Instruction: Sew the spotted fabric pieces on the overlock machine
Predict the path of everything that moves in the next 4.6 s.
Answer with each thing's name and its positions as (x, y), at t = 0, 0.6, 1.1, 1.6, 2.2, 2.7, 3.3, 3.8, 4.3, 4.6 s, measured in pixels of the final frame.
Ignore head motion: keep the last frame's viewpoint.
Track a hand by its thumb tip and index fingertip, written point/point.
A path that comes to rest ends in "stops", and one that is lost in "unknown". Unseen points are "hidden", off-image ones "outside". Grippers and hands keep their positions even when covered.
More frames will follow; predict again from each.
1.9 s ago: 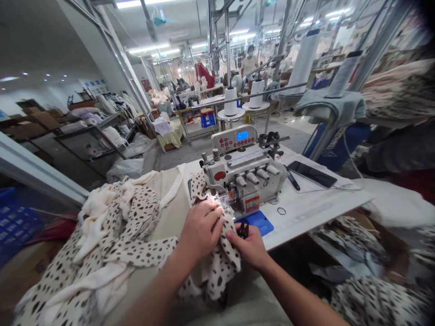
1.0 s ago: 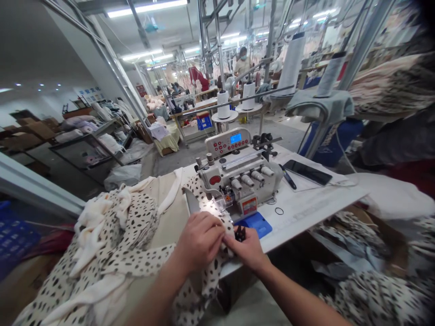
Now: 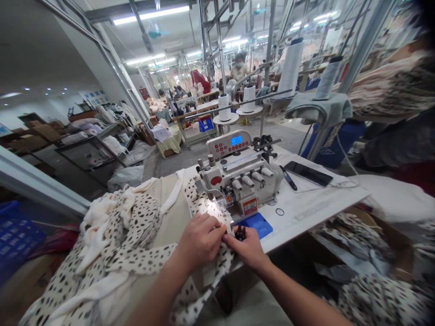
spotted fabric strip: (221, 258) (213, 274) (213, 262) (230, 240) (228, 243) (229, 243) (227, 225) (219, 215) (215, 213) (230, 234)
black thread snips: (240, 234) (241, 233) (246, 232) (242, 235) (241, 235) (241, 235) (244, 232) (245, 232) (244, 234) (260, 247)
left hand: (221, 233)/(226, 231) (222, 234)/(227, 230) (177, 258)/(174, 253) unknown
right hand: (224, 236)/(226, 241) (224, 235)/(225, 238) (229, 234)/(230, 236) (228, 238)/(229, 239) (227, 243)/(228, 241) (229, 237)/(225, 238) (231, 232)/(228, 236) (233, 231)/(229, 235) (229, 236)/(229, 238) (256, 267)/(245, 263)

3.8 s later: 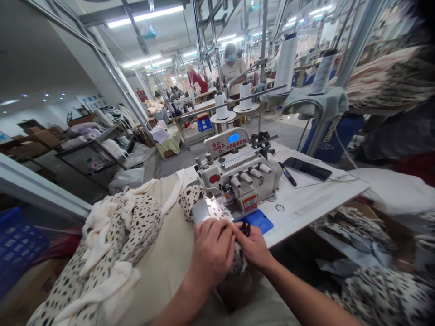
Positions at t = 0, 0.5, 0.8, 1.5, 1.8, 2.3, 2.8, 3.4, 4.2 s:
spotted fabric strip: (219, 213) (215, 211) (229, 233) (221, 219) (211, 209) (204, 205) (197, 194) (194, 189) (191, 189)
black thread snips: (245, 229) (244, 231) (261, 243) (246, 230) (243, 228) (244, 229) (244, 228) (244, 228) (247, 227)
left hand: (233, 238)/(236, 227) (224, 233)/(227, 227) (221, 233)/(225, 227) (224, 233)/(229, 227) (227, 234)/(232, 228) (228, 235)/(232, 229) (230, 234)/(233, 228) (230, 232)/(233, 226) (204, 211)/(208, 209)
right hand: (233, 228)/(229, 233) (230, 233)/(230, 236) (257, 263)/(246, 259) (234, 227)/(236, 238) (231, 227)/(232, 236) (232, 228)/(231, 236) (232, 227)/(231, 235) (232, 225)/(233, 237) (233, 226)/(235, 231)

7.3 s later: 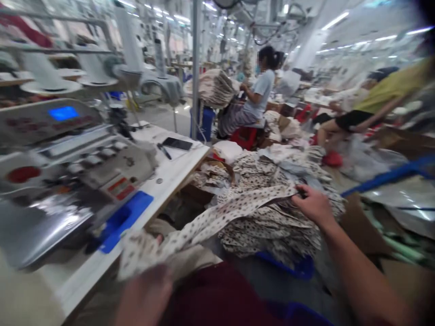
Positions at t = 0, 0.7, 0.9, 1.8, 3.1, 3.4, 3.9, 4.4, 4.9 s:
spotted fabric strip: (214, 220) (244, 205) hidden hidden hidden hidden hidden hidden hidden
black thread snips: (301, 192) (222, 217) (198, 225) (81, 278) hidden hidden (67, 304) hidden hidden
short spotted fabric piece: hidden hidden hidden hidden outside outside outside outside (6, 321)

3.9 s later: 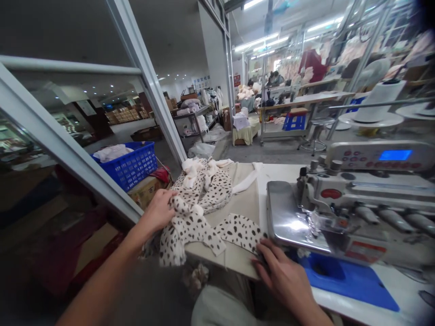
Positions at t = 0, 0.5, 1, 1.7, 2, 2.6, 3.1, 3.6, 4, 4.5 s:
black thread snips: (264, 263) hidden hidden (265, 238) (299, 244) (325, 252) (330, 252) (340, 260) (340, 264) (340, 243)
short spotted fabric piece: (239, 230) (239, 230) (245, 230) (246, 230) (271, 238) (289, 249) (292, 246) (295, 249) hidden hidden
long spotted fabric piece: (184, 210) (182, 214) (183, 199) (188, 220) (206, 220) (228, 224) (232, 223) (235, 222) (245, 227) (244, 227)
left hand: (174, 206)/(180, 191) (208, 243)/(212, 234) (190, 209)/(186, 205) (245, 231)/(238, 229) (276, 234)/(274, 226) (299, 241)/(290, 234) (302, 240)/(302, 229) (308, 232)/(305, 230) (313, 247)/(324, 246) (312, 249)/(324, 243)
right hand: (259, 259)/(257, 246) (254, 259)/(245, 248) (212, 236)/(207, 231) (247, 234)/(248, 233) (279, 238)/(273, 239) (303, 242)/(292, 242) (310, 244)/(299, 245) (317, 245)/(314, 258) (321, 245)/(313, 254) (354, 245)/(355, 266)

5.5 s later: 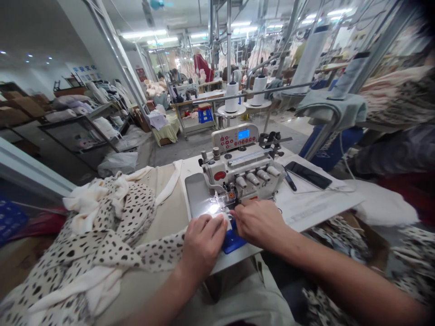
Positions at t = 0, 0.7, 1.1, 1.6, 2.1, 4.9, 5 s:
black thread snips: (232, 210) (231, 206) (232, 216) (232, 229) (233, 244) (217, 264) (217, 263)
short spotted fabric piece: hidden hidden (225, 215) (216, 243) (211, 258) (182, 279) (178, 288)
long spotted fabric piece: (163, 252) (164, 250) (165, 248) (157, 243) (148, 252) (124, 303) (136, 296)
left hand: (223, 231)/(229, 222) (221, 231)/(227, 216) (223, 231)/(223, 213) (209, 210)/(211, 207) (203, 219)/(204, 217) (23, 161)/(16, 152) unknown
right hand: (235, 211)/(242, 219) (234, 210)/(239, 216) (240, 215)/(242, 224) (249, 226)/(239, 226) (226, 243)/(222, 236) (212, 263)/(203, 259) (204, 264)/(198, 256)

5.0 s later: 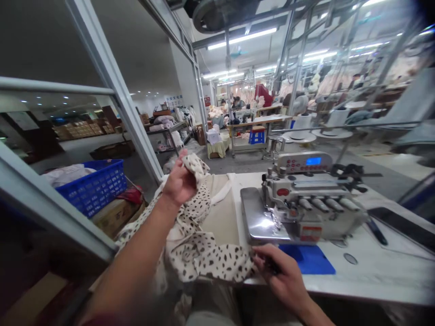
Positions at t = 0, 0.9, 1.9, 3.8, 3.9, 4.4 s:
black thread snips: (272, 266) (387, 258) (298, 263) (287, 269) (288, 265) (276, 256)
short spotted fabric piece: (238, 264) (340, 255) (343, 259) (331, 262) (323, 260) (302, 253)
long spotted fabric piece: (204, 256) (266, 248) (278, 273) (242, 252) (231, 247) (243, 233)
right hand: (259, 262)/(253, 252) (372, 259)/(357, 243) (286, 268)/(282, 267) (285, 268)/(279, 249) (289, 268)/(282, 249) (261, 253)/(260, 244)

